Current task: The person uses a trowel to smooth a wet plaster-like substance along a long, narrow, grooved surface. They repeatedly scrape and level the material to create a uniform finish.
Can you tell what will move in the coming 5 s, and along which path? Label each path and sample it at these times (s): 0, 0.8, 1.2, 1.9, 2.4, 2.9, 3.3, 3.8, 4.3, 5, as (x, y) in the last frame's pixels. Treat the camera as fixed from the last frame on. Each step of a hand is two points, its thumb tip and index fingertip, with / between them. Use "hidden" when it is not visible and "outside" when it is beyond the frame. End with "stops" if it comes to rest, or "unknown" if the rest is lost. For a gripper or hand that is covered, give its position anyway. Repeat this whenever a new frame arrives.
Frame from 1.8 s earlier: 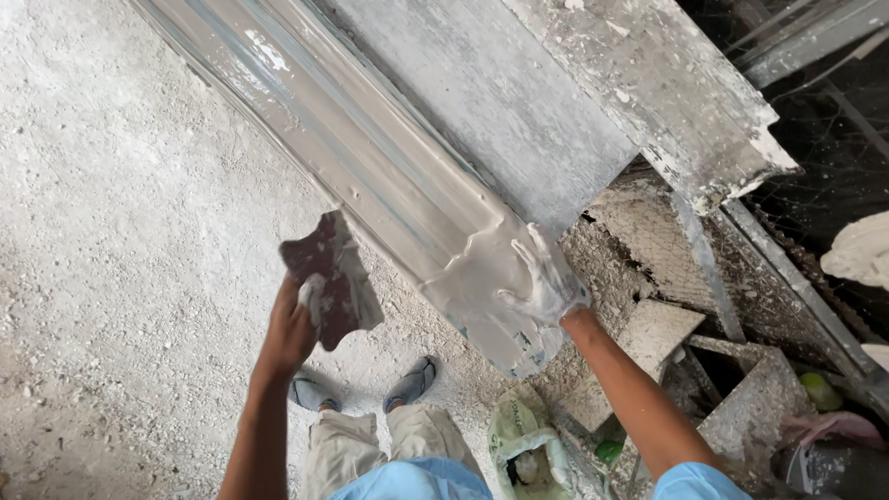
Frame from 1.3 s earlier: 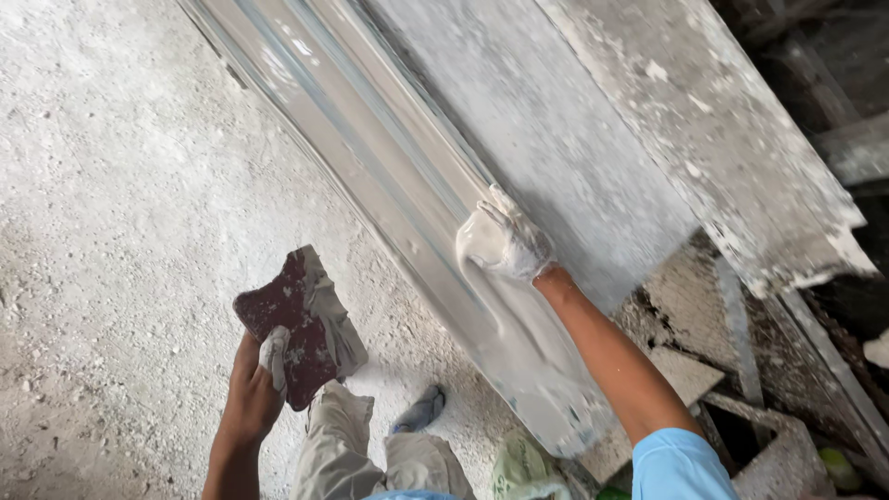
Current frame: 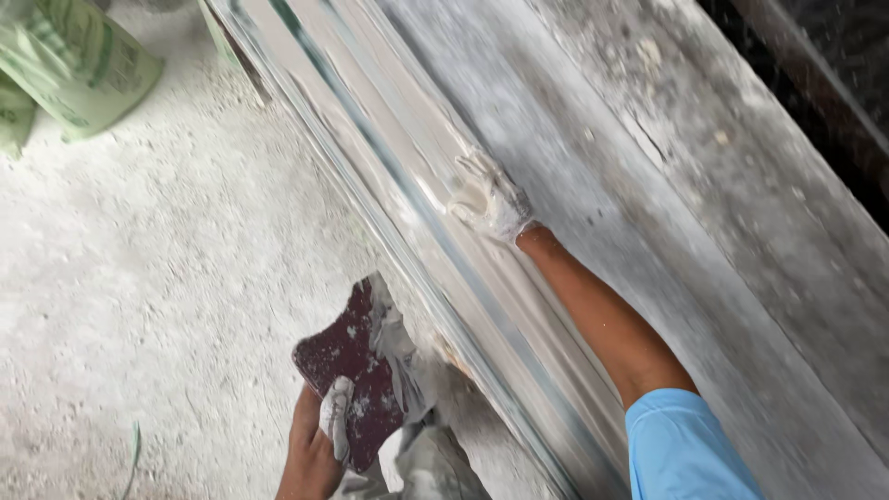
maroon plastic plaster scraper: (361, 372) (246, 178) (232, 166) (231, 133) (226, 100) (371, 174) (560, 471) outside outside outside
left hand: (340, 388)/(341, 363) (218, 186)/(227, 178) (199, 165)/(219, 172) (190, 130)/(207, 131) (181, 83)/(215, 92) (353, 191)/(377, 177) (498, 489)/(551, 496) outside outside outside
right hand: (456, 213)/(466, 158) (348, 5)/(355, 14) outside/(371, 6) (335, 56)/(361, 24) (434, 167)/(425, 184) (471, 232)/(451, 247) (550, 403)/(521, 407) outside outside outside

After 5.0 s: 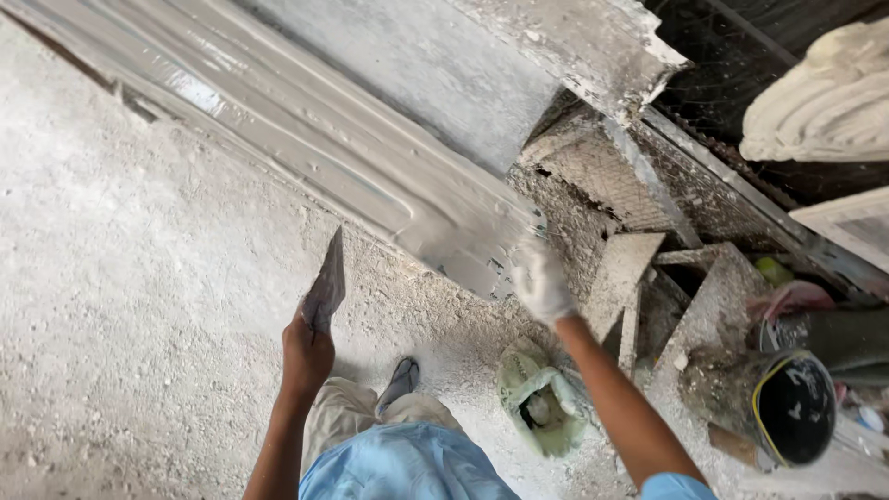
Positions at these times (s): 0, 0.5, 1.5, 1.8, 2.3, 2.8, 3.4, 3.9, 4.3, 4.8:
maroon plastic plaster scraper: (326, 285) (288, 309) (71, 139) outside outside outside outside outside outside outside
left hand: (317, 315)/(319, 290) (287, 333)/(283, 311) (78, 170)/(81, 155) outside outside outside outside outside outside outside
right hand: (526, 266)/(526, 247) (400, 250)/(406, 196) (125, 61)/outside outside outside outside outside outside (61, 59)/(51, 58) (95, 83)/(101, 85)

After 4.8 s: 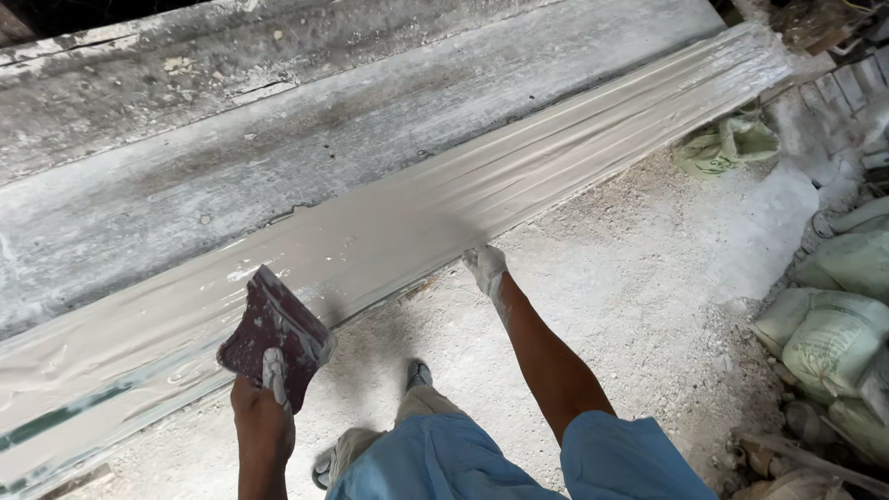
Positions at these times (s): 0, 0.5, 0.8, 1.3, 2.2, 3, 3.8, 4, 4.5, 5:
maroon plastic plaster scraper: (275, 337) (312, 311) (294, 310) (214, 338) (182, 354) (154, 443) (190, 362) (206, 358) (208, 360) (206, 350)
left hand: (274, 371)/(280, 360) (317, 337)/(320, 327) (303, 347)/(302, 322) (234, 375)/(227, 346) (194, 376)/(190, 358) (141, 484)/(143, 460) (199, 353)/(172, 353) (203, 348)/(188, 351) (209, 354)/(170, 351) (199, 350)/(158, 347)
right hand: (478, 240)/(469, 243) (495, 240)/(490, 246) (491, 228)/(487, 235) (482, 210)/(479, 216) (482, 202)/(479, 209) (330, 297)/(330, 291) (221, 360)/(206, 351) (235, 368)/(222, 362) (240, 366)/(232, 359) (243, 358)/(229, 343)

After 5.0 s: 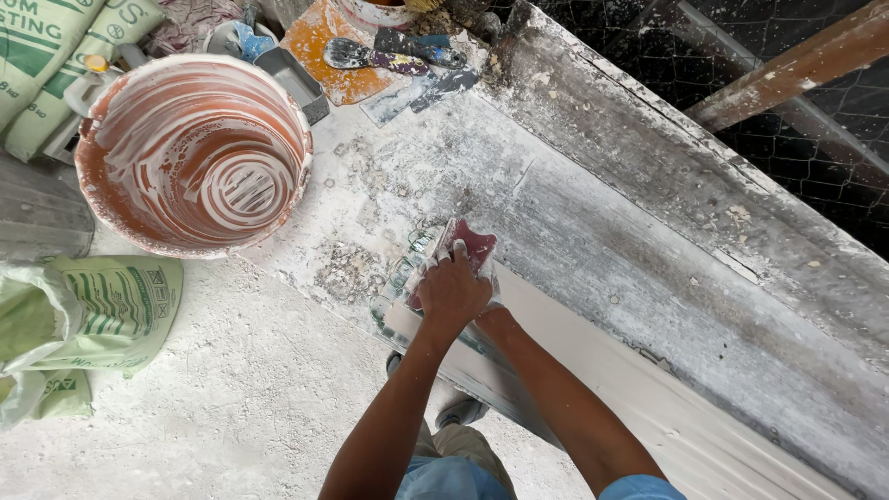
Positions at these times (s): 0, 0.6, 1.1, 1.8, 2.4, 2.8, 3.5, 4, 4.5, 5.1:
maroon plastic plaster scraper: (454, 264) (486, 277) (501, 285) (523, 276) (576, 304) (677, 328) (810, 380) outside outside outside
left hand: (478, 281)/(454, 243) (512, 296)/(490, 257) (528, 306)/(506, 267) (550, 295)/(522, 270) (610, 320)/(574, 289) (719, 351)/(685, 320) (868, 413)/(829, 376) outside outside outside
right hand: (450, 283)/(450, 262) (472, 294)/(469, 276) (487, 309)/(489, 281) (520, 273)/(503, 268) (578, 286)/(558, 281) (673, 311)/(654, 298) (782, 373)/(771, 353) (870, 425)/(859, 407) outside outside

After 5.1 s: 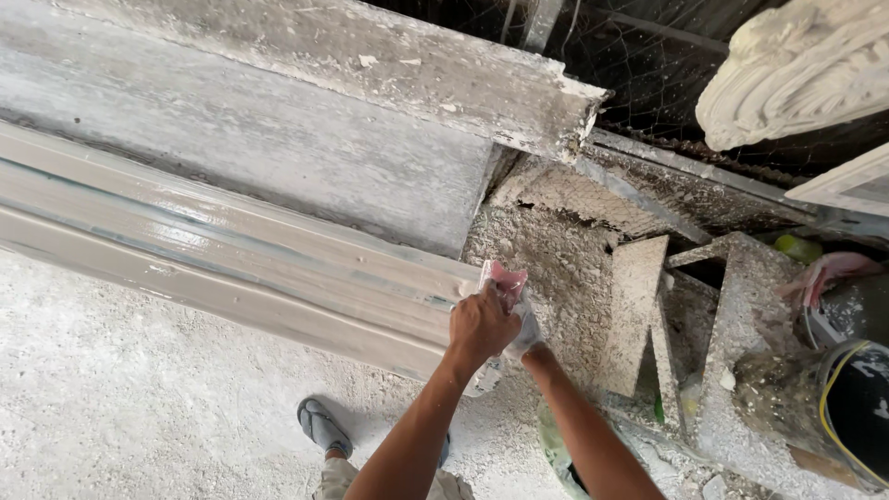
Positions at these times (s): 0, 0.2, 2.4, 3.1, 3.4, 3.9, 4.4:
maroon plastic plaster scraper: (497, 297) (514, 300) (149, 311) outside outside outside outside
left hand: (505, 314)/(493, 290) (522, 324)/(511, 300) (116, 300)/(126, 275) outside outside outside outside
right hand: (488, 306)/(491, 282) (519, 300)/(512, 285) (390, 212)/(392, 212) (76, 150)/(80, 155) outside outside outside

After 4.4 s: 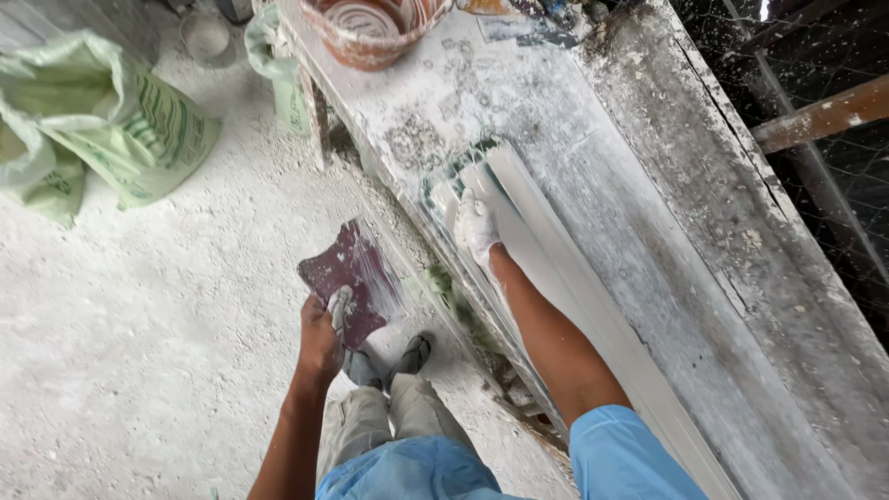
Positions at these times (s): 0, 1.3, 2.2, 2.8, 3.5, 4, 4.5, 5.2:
maroon plastic plaster scraper: (351, 282) (396, 193) (387, 198) (399, 211) (408, 224) (461, 288) (533, 358) (634, 493)
left hand: (341, 298)/(346, 290) (405, 200)/(406, 176) (403, 223)/(400, 185) (412, 233)/(408, 198) (417, 246)/(412, 212) (474, 316)/(468, 276) (550, 384)/(534, 342) outside/(638, 478)
right hand: (468, 192)/(461, 210) (402, 219)/(414, 196) unknown

